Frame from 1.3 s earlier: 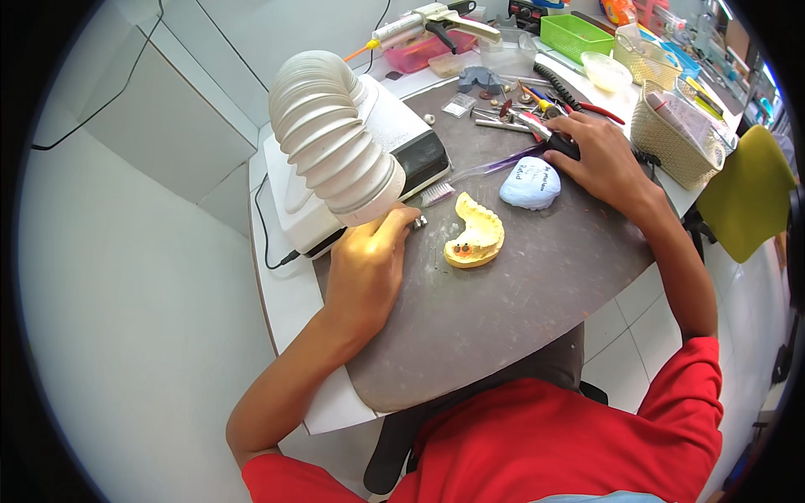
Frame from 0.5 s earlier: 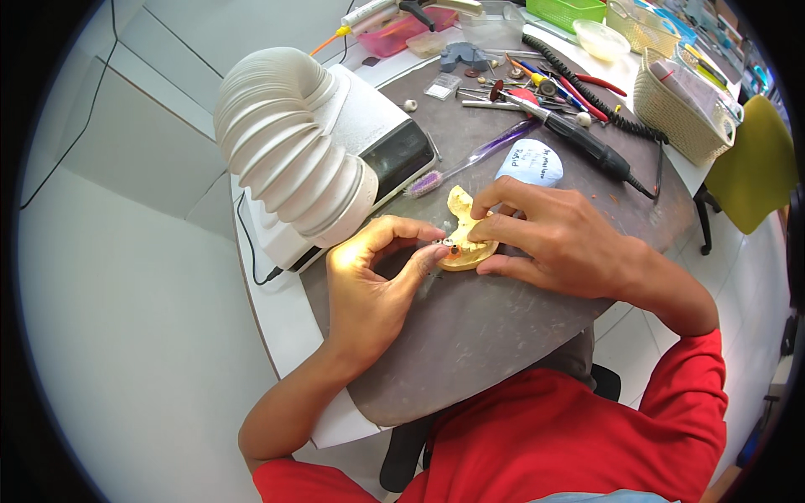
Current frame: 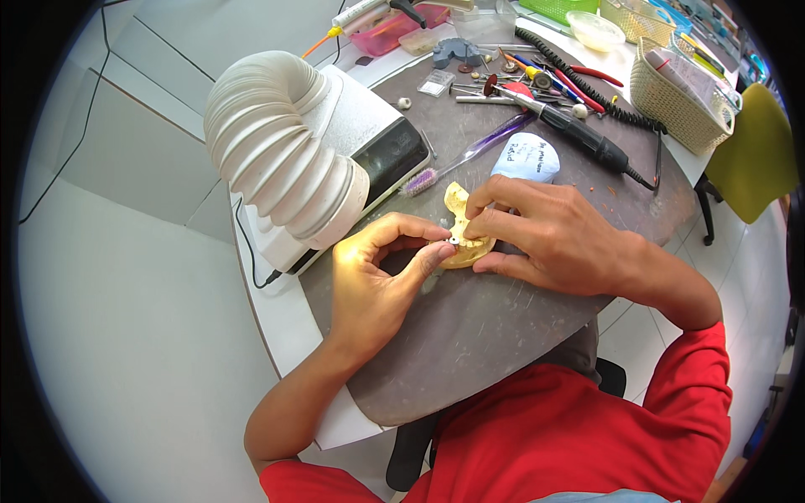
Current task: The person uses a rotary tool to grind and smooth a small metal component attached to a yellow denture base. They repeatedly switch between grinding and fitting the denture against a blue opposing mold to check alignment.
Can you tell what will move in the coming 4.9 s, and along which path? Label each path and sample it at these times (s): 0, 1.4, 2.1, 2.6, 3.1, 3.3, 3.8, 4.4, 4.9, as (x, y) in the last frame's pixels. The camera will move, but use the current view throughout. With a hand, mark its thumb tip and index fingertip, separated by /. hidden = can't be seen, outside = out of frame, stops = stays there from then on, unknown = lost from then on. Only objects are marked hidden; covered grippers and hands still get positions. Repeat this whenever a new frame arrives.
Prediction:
yellow dental cast: (467, 231) (478, 249) (480, 250) (475, 246) (470, 245) (468, 236) (470, 251) (482, 241) (482, 241)
small metal dental bridge: (453, 244) (454, 272) (460, 279) (460, 249) (456, 245) (445, 248) (427, 257) (413, 252) (425, 253)
rotary handpiece with grinding disc: (575, 131) (575, 131) (575, 131) (575, 131) (575, 131) (575, 131) (575, 131) (560, 107) (512, 202)
left hand: (449, 249)/(443, 238) (451, 283)/(447, 257) (449, 296)/(447, 273) (460, 297)/(445, 239) (457, 289)/(442, 233) (450, 280)/(442, 225) (432, 266)/(434, 247) (408, 257)/(411, 242) (418, 256)/(415, 243)
right hand: (487, 268)/(486, 234) (494, 282)/(463, 198) (496, 285)/(465, 202) (496, 297)/(470, 183) (489, 297)/(468, 189) (480, 287)/(463, 173) (486, 293)/(460, 196) (558, 117)/(555, 90) (463, 278)/(504, 199)

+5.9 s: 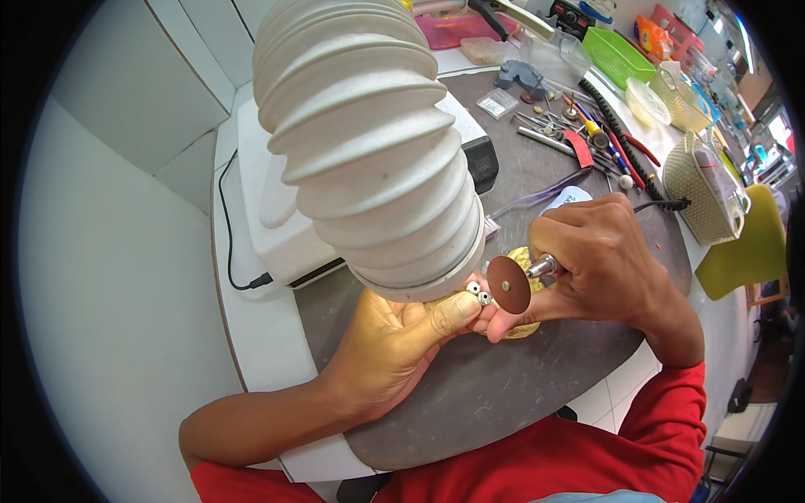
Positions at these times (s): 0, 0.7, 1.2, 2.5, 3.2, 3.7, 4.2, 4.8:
left hand: (479, 300)/(473, 274) (478, 300)/(469, 274) (478, 302)/(468, 276) (477, 303)/(466, 276) (479, 300)/(470, 276) (476, 298)/(464, 279) (472, 298)/(461, 279) (466, 299)/(456, 278)

